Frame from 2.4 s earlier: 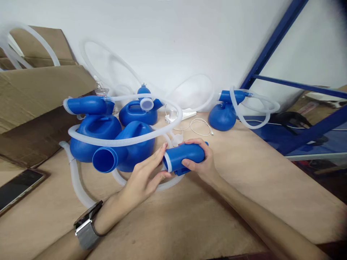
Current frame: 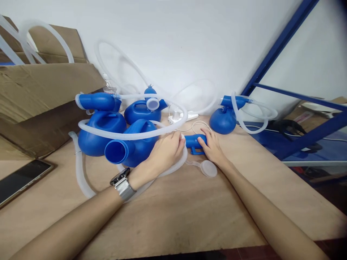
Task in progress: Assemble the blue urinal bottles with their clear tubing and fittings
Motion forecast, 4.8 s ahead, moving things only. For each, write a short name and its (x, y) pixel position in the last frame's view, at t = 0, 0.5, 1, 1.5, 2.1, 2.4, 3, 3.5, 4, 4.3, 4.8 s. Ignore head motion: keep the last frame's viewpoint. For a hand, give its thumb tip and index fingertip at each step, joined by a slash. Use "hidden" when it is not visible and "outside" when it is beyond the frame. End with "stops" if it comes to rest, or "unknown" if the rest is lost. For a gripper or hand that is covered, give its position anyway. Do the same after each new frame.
blue urinal bottle: (137, 143) (137, 143) (138, 143) (143, 139) (162, 135) (161, 134) (161, 134) (160, 134) (156, 140) (154, 141) (153, 141)
white plastic ring: (182, 139) (159, 151) (113, 150) (142, 150) (167, 144) (167, 144) (169, 143) (172, 144) (188, 137) (187, 138) (185, 137)
left hand: (182, 141)/(180, 144) (157, 166)/(161, 161) (124, 153)/(123, 137) (151, 155)/(149, 140) (175, 154)/(174, 131) (173, 152)/(175, 130) (168, 133)/(176, 132) (170, 139)/(176, 130) (175, 149)/(176, 128) (177, 148)/(173, 132) (178, 145)/(173, 131)
right hand: (198, 137)/(199, 129) (194, 141)/(189, 136) (138, 163)/(128, 137) (137, 155)/(134, 141) (158, 155)/(151, 127) (164, 154)/(157, 129) (168, 138)/(163, 135) (171, 136)/(164, 135) (186, 122)/(175, 119) (179, 118)/(169, 124) (177, 114)/(168, 121)

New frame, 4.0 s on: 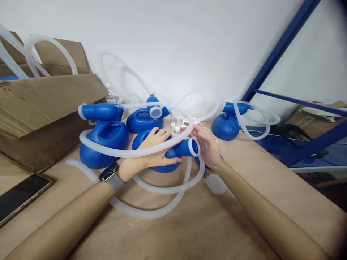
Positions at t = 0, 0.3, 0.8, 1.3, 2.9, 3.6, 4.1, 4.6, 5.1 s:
blue receiver cup with handle: (216, 157) (216, 157) (216, 157) (216, 157) (216, 157) (216, 157) (209, 152) (219, 150) (209, 150)
blue urinal bottle: (160, 151) (158, 152) (157, 153) (156, 153) hidden (148, 151) stops
white plastic ring: (194, 147) (192, 148) (191, 148) (191, 142) (188, 141) (188, 141) (188, 141) (188, 141) hidden
clear lid with strap: (216, 184) (216, 184) (216, 184) (216, 184) (224, 188) (201, 146) (199, 155) (207, 138) (200, 130)
left hand: (180, 160)/(180, 138) (182, 159)/(177, 142) (184, 156)/(177, 141) (183, 153)/(175, 137) unknown
right hand: (192, 133)/(179, 129) (184, 128)/(173, 134) (183, 125)/(172, 131) (190, 125)/(175, 132) (223, 193)/(202, 180) (192, 155)/(188, 146) (197, 148)/(198, 140) (218, 144)/(208, 121) (207, 140)/(199, 127)

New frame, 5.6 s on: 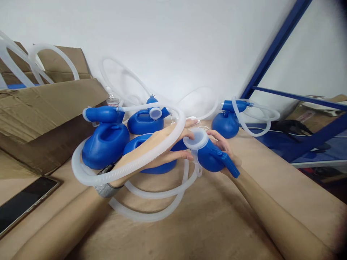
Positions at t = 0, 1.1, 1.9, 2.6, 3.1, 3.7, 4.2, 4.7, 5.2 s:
blue receiver cup with handle: (211, 155) (209, 155) (210, 145) (205, 144) (203, 144) (204, 145) (203, 146) (214, 134) (212, 145)
clear lid with strap: (195, 139) (191, 145) (192, 148) (186, 142) (185, 143) (188, 141) (186, 142) (202, 131) (201, 144)
clear corrugated tube: (126, 170) (126, 170) (126, 170) (126, 170) (126, 170) (126, 170) (126, 170) (122, 151) (124, 185)
left hand: (196, 156)/(194, 138) (206, 153)/(207, 130) (211, 176)/(206, 142) (213, 158)/(192, 159) (208, 159)/(198, 153) (201, 152)/(201, 154) (200, 152)/(202, 149) (177, 121)/(182, 101) unknown
right hand: (217, 150)/(203, 135) (227, 130)/(212, 143) (205, 161)/(215, 149) (201, 156)/(207, 152) (205, 155)/(206, 152) (205, 157)/(209, 156) (203, 157)/(206, 154) (215, 135)/(212, 135) (203, 145)/(204, 147)

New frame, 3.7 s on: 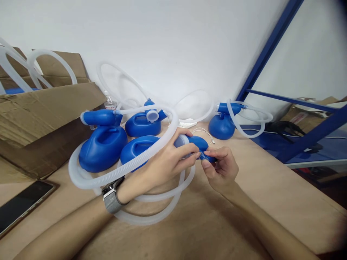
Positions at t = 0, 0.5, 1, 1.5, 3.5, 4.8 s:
blue receiver cup with handle: (197, 147) (197, 148) (209, 136) (208, 147) (209, 155) (209, 155)
blue urinal bottle: (143, 154) (143, 154) (143, 154) hidden (148, 156) (149, 157)
clear lid with strap: (182, 143) (180, 144) (197, 133) (198, 146) hidden hidden
clear corrugated tube with cap: (158, 217) (158, 217) (158, 217) (158, 217) hidden (173, 209)
clear corrugated tube: (122, 170) (122, 170) (118, 154) (120, 187) stops
left hand: (195, 154)/(195, 155) (194, 153)/(195, 151) (170, 124)/(177, 105) unknown
right hand: (199, 158)/(203, 157) (197, 158)/(200, 156) (210, 137)/(207, 137) (199, 147)/(201, 148) unknown

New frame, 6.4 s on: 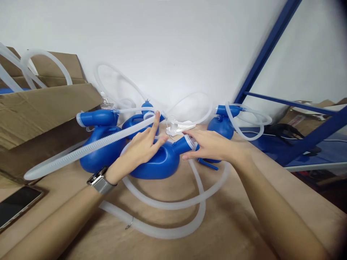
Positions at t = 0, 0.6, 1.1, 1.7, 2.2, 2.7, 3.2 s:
clear corrugated tube: (98, 144) (96, 145) (102, 146) (126, 176) stops
left hand: (165, 135)/(159, 113) (172, 147)/(157, 114) (161, 124)/(161, 117) (173, 133)/(173, 142) (173, 134)/(164, 146) (174, 143)/(171, 149) (176, 145)/(176, 147)
right hand: (180, 155)/(181, 133) (178, 152)/(186, 138) (178, 152)/(183, 136) (176, 149)/(182, 138) (176, 150)/(180, 138) (174, 143)/(173, 137) (174, 140)/(173, 143)

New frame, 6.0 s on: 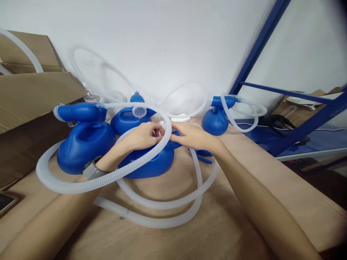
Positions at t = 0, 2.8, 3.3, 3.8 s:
blue receiver cup with handle: (203, 154) (203, 154) (225, 125) hidden
blue urinal bottle: (148, 157) (160, 150) stops
clear lid with strap: hidden hidden (210, 118) (207, 25)
clear corrugated tube with cap: (176, 204) hidden (213, 205) (204, 209)

